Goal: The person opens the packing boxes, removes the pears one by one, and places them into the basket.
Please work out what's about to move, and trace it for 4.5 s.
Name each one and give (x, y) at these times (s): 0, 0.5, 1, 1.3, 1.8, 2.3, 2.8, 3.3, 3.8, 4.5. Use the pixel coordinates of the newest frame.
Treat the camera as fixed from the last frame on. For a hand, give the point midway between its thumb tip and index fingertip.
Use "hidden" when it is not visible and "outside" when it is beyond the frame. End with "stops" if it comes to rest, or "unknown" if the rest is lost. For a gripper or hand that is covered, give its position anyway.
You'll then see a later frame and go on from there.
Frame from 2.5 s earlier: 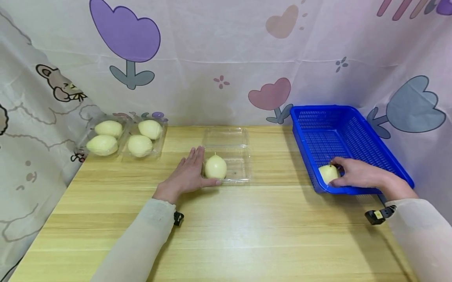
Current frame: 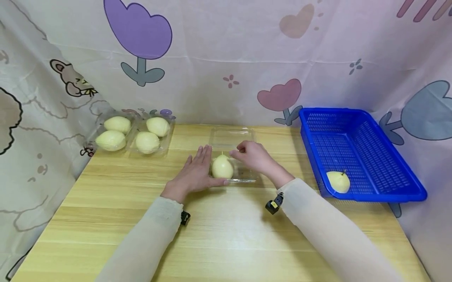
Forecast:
yellow pear: (222, 168) (222, 167) (224, 167) (224, 165) (225, 163) (225, 164) (229, 160) (252, 151) (316, 146) (369, 162)
right hand: (229, 151) (219, 167) (219, 165) (218, 166) (220, 163) (223, 166) (227, 162) (249, 155) (312, 149) (368, 167)

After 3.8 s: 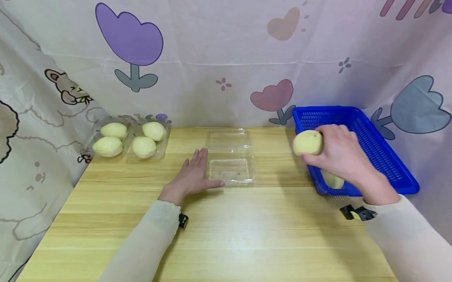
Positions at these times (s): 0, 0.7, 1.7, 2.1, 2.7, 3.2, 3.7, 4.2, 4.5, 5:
yellow pear: (308, 144) (361, 157) (354, 177) stops
open clear plastic clamshell box: (230, 157) (230, 157) (230, 157) (230, 157) (230, 157) (230, 157) (231, 161) (232, 165) (231, 166) (226, 168)
right hand: (305, 147) (360, 163) (354, 180) (356, 181) (359, 175) (359, 161) (335, 135) (291, 144) (283, 152) (300, 163)

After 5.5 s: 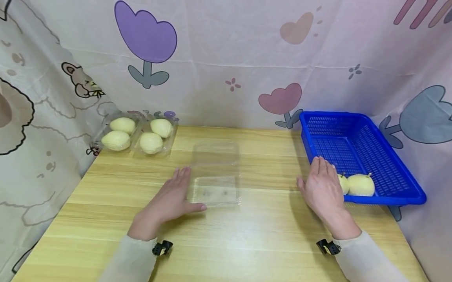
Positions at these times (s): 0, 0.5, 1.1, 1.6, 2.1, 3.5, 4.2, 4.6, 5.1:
open clear plastic clamshell box: (216, 175) (197, 183) (197, 182) (196, 181) (185, 190) (134, 199) (89, 210) (89, 208) (85, 212)
left hand: (192, 188) (170, 196) (201, 194) (211, 194) (193, 204) (149, 204) (126, 198) (103, 207) (126, 181)

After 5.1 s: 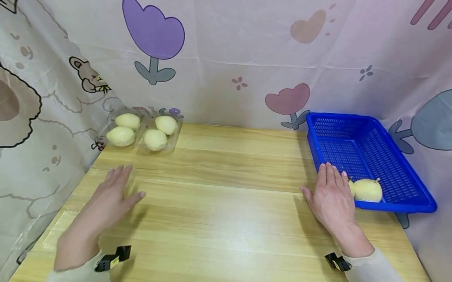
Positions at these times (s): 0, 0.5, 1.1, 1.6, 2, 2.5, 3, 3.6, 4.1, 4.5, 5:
clear plastic box with two pears: (161, 133) (161, 133) (161, 133) (166, 134) (179, 139) (201, 146) (224, 155) (240, 164) (243, 167) (243, 168) (240, 170)
left hand: (130, 178) (155, 146) (162, 142) (167, 146) (180, 153) (198, 165) (217, 176) (229, 185) (232, 188) (233, 187) (227, 182)

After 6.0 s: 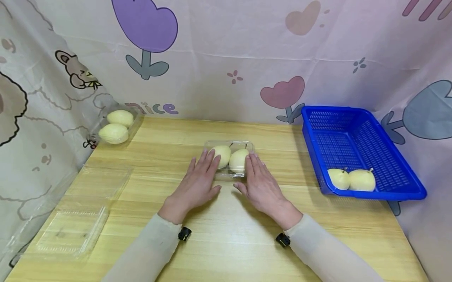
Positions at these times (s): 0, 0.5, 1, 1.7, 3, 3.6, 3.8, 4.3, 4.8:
clear plastic box with two pears: (230, 160) (228, 159) (225, 160) (222, 161) stops
left hand: (215, 173) (205, 167) (212, 188) (225, 182) stops
right hand: (238, 171) (237, 170) (236, 171) (231, 174) (250, 152) (247, 155) (246, 156) (242, 159) (241, 162)

